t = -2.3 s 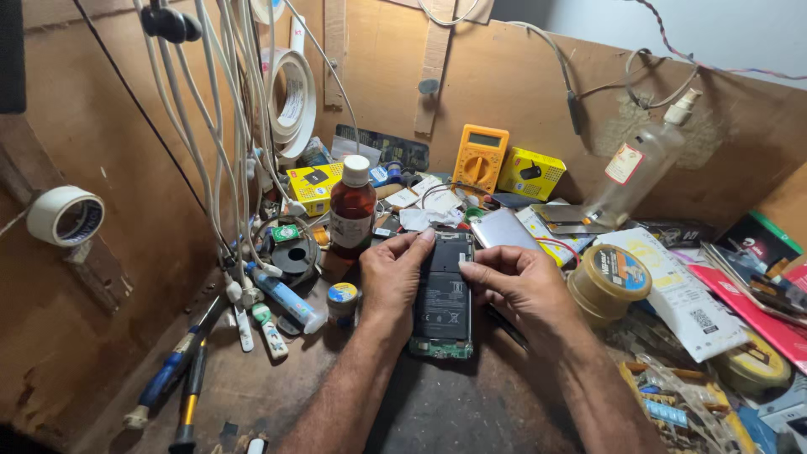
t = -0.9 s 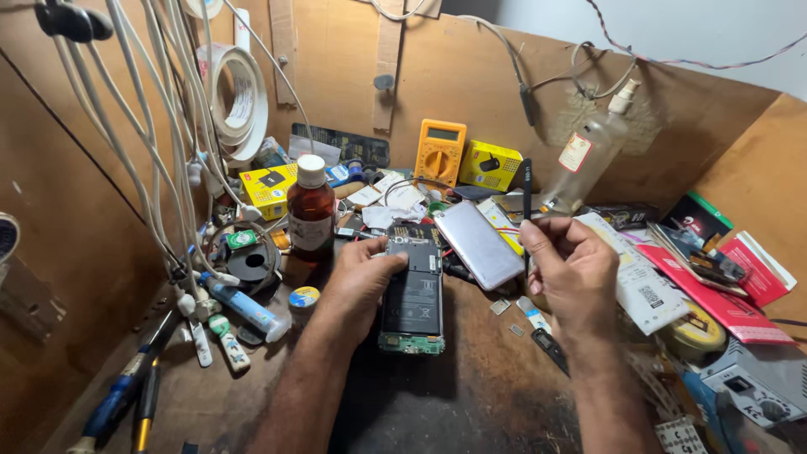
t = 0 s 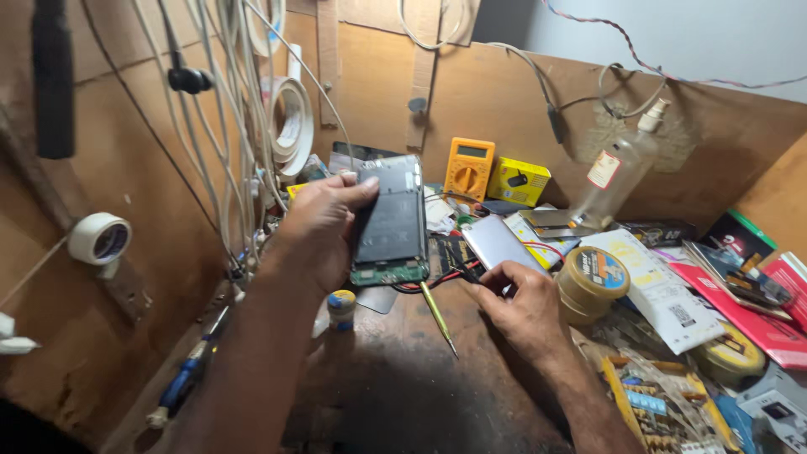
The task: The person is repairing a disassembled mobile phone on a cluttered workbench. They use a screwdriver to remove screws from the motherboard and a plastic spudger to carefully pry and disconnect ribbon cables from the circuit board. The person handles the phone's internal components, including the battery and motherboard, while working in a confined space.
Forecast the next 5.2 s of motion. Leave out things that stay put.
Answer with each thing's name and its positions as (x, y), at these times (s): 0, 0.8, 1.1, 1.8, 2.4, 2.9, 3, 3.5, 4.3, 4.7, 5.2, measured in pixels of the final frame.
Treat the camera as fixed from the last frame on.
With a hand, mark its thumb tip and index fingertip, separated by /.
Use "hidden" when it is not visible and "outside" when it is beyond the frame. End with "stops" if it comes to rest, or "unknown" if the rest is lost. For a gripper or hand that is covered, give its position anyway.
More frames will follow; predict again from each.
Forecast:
disassembled black smartphone: (390, 221) (408, 253) (409, 256) (410, 274) (459, 318) (446, 318) (436, 315) (460, 327) stops
yellow precision screwdriver: (436, 315) (459, 292) (495, 266) (450, 285) (507, 267) (495, 271) (498, 268) (496, 275) (479, 290) (476, 290) (506, 268)
black tweezers: (485, 286) (477, 299) (472, 305) stops
left hand: (375, 180)/(380, 180) (391, 214)/(395, 211) (392, 218)/(394, 214) (395, 236)/(397, 230) (452, 281)/(450, 260) (442, 279)/(434, 256) (431, 277)/(424, 254) (452, 290)/(450, 268) (448, 291)/(444, 271) stops
right hand: (474, 288)/(486, 284) (458, 292)/(468, 300) (491, 265)/(496, 253) (444, 295)/(454, 292) (488, 263)/(489, 272) (480, 272)/(481, 275) (480, 272)/(483, 276) (478, 275)/(484, 276) (464, 297)/(466, 293) (462, 298)/(462, 294) (498, 254)/(488, 253)

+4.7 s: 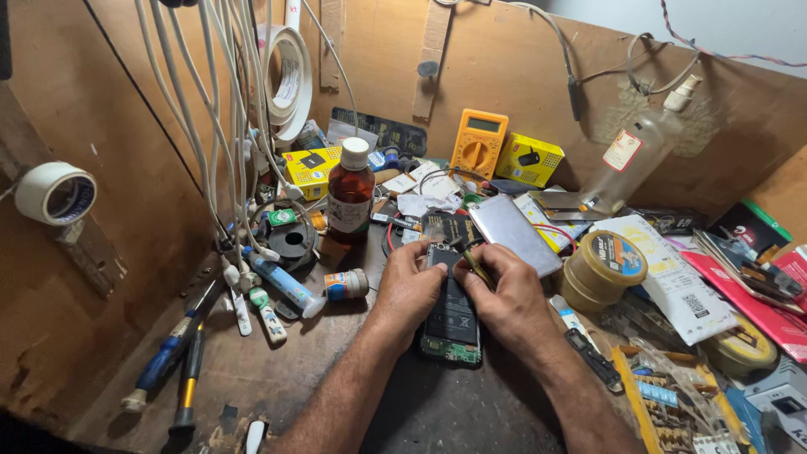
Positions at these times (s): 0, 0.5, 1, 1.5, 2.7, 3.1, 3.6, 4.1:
yellow precision screwdriver: (477, 266) (513, 243) (510, 239) (502, 244) (493, 247) (486, 242) (485, 233) (491, 236)
left hand: (443, 267)/(438, 245) (444, 269)/(438, 243) (440, 269)/(437, 242) (443, 269)/(440, 241) (441, 270)/(438, 241) (439, 267)/(436, 241) (442, 270)/(438, 242) (434, 244)/(442, 244)
right hand: (461, 273)/(461, 270) (507, 227)/(493, 226) (500, 240)/(549, 196) (490, 247)/(521, 205) (483, 246)/(509, 208) (471, 237)/(495, 212) (465, 240)/(486, 208) (462, 239)/(495, 208)

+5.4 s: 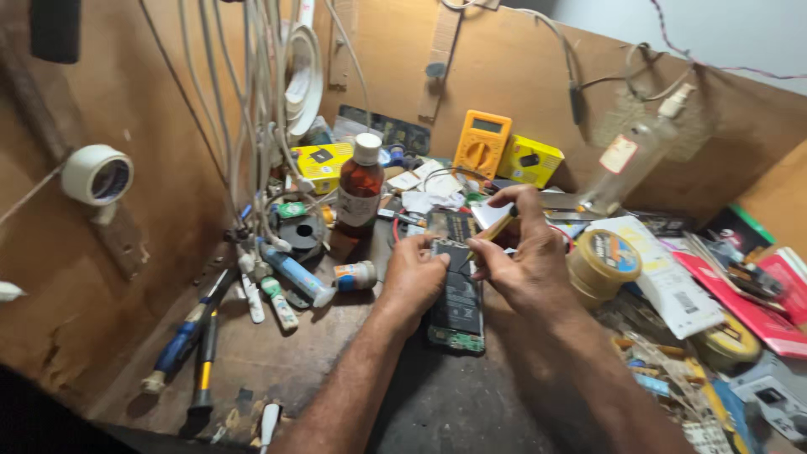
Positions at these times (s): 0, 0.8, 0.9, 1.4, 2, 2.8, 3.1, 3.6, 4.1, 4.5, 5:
disassembled black smartphone: (456, 296) (456, 299) (456, 298) (458, 299) (454, 300) (457, 299) (453, 279) (471, 285) (444, 250) (449, 259) (451, 259)
yellow precision screwdriver: (492, 233) (496, 232) (495, 234) (494, 234) (494, 234) (499, 242) (578, 269) (566, 365) (556, 338) (547, 313) (547, 313)
black plastic phone speaker cover: (598, 359) (598, 359) (598, 359) (598, 359) (598, 359) (598, 359) (598, 359) (598, 359) (598, 359) (590, 345) (601, 308)
left hand: (449, 256)/(448, 245) (448, 257)/(447, 245) (447, 256)/(448, 244) (448, 257)/(445, 244) (450, 259)/(451, 247) (449, 254)/(449, 243) (447, 243)/(443, 237) (467, 264)/(465, 245) (441, 239)/(422, 219) (447, 250)/(428, 229) (450, 250)/(430, 230)
right hand: (472, 241)/(493, 205) (470, 244)/(496, 209) (468, 242)/(504, 212) (472, 248)/(495, 211) (469, 245)/(495, 215) (468, 239)/(498, 206) (566, 249)/(571, 235) (500, 280)/(498, 306) (498, 289)/(500, 267) (582, 349)/(600, 337) (578, 313)/(592, 299)

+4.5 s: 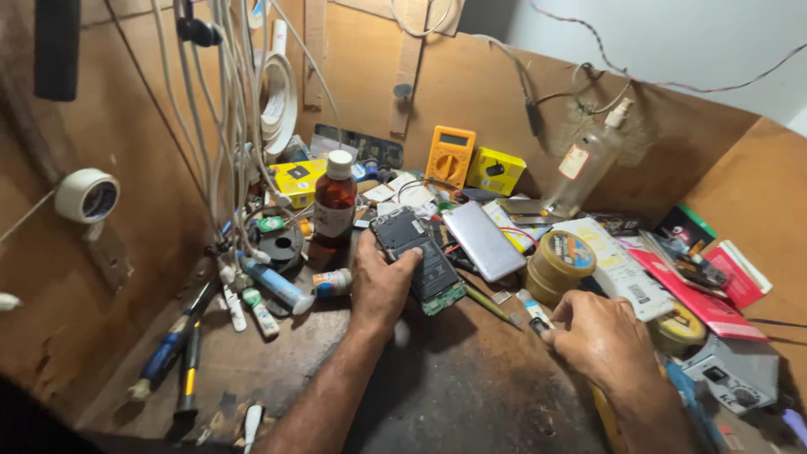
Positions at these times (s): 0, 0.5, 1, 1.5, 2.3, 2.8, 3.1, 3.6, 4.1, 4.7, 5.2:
disassembled black smartphone: (419, 260) (422, 260) (416, 259) (408, 247) (408, 241) stops
black plastic phone speaker cover: (551, 332) (560, 297) (559, 304) (501, 256) (468, 265) (471, 262) (479, 273) (458, 292) (455, 306) stops
flat yellow and blue pry tool: (536, 311) (530, 302) (508, 269) (508, 269) (508, 269) (508, 269) (508, 269) (508, 269) (508, 269) hidden hidden
right hand: (545, 336)/(561, 324) (540, 304)/(554, 291) (544, 291)/(539, 282) (496, 262)/(489, 277) (469, 270)/(467, 266) (476, 267)/(478, 260) (479, 277)/(489, 266) (464, 295)/(465, 282) (459, 293)/(464, 286) (470, 276)/(468, 281) (467, 274)/(462, 276)

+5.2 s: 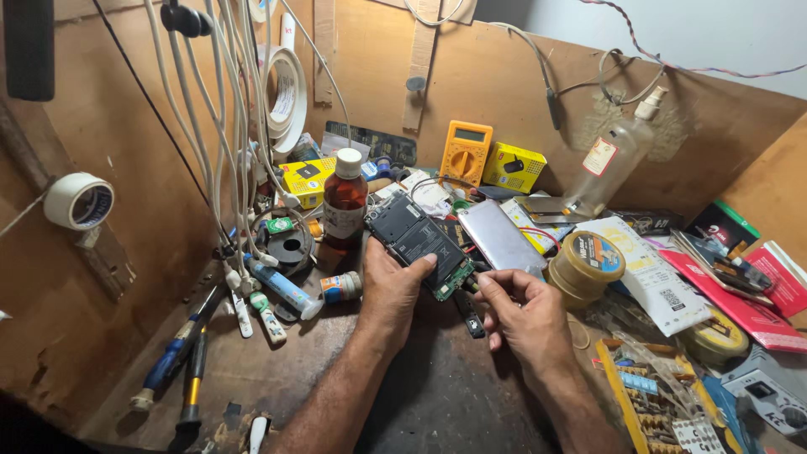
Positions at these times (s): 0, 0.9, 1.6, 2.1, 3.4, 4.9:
disassembled black smartphone: (420, 245) (432, 259) (430, 254) (431, 256) (431, 253) (451, 250)
left hand: (432, 258)/(409, 222) (444, 267)/(425, 228) (444, 267)/(426, 223) (443, 269)/(429, 228) (440, 267)/(423, 224) (421, 223)/(444, 228)
right hand: (482, 282)/(477, 283) (483, 267)/(479, 266) (479, 275)/(478, 268) (478, 278)/(477, 269) (482, 272)/(484, 271) (510, 264)/(505, 264)

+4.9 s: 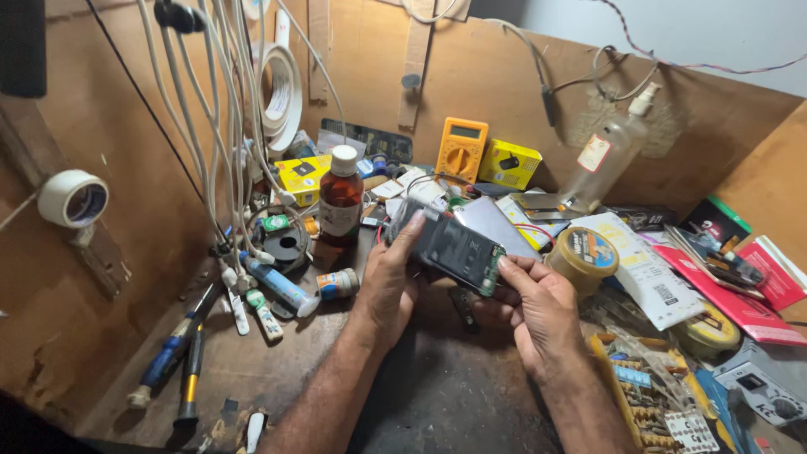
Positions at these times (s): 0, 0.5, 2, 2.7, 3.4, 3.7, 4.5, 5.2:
disassembled black smartphone: (448, 247) (446, 308) (441, 317) (441, 318) (440, 319) (441, 321) (439, 320) (437, 327)
left hand: (418, 220)/(440, 225) (445, 272)/(453, 269) (449, 260)/(453, 266) (448, 260)/(455, 262) (452, 261)/(455, 267) (454, 261)/(456, 266) (453, 262)/(451, 264) (454, 265)/(449, 270)
right hand: (506, 261)/(502, 261) (496, 266)/(483, 265) (472, 260)/(473, 260) (468, 261)/(470, 258) (467, 261)/(470, 259) (466, 261)/(469, 259) (461, 259)/(466, 261) (458, 266)/(464, 268)

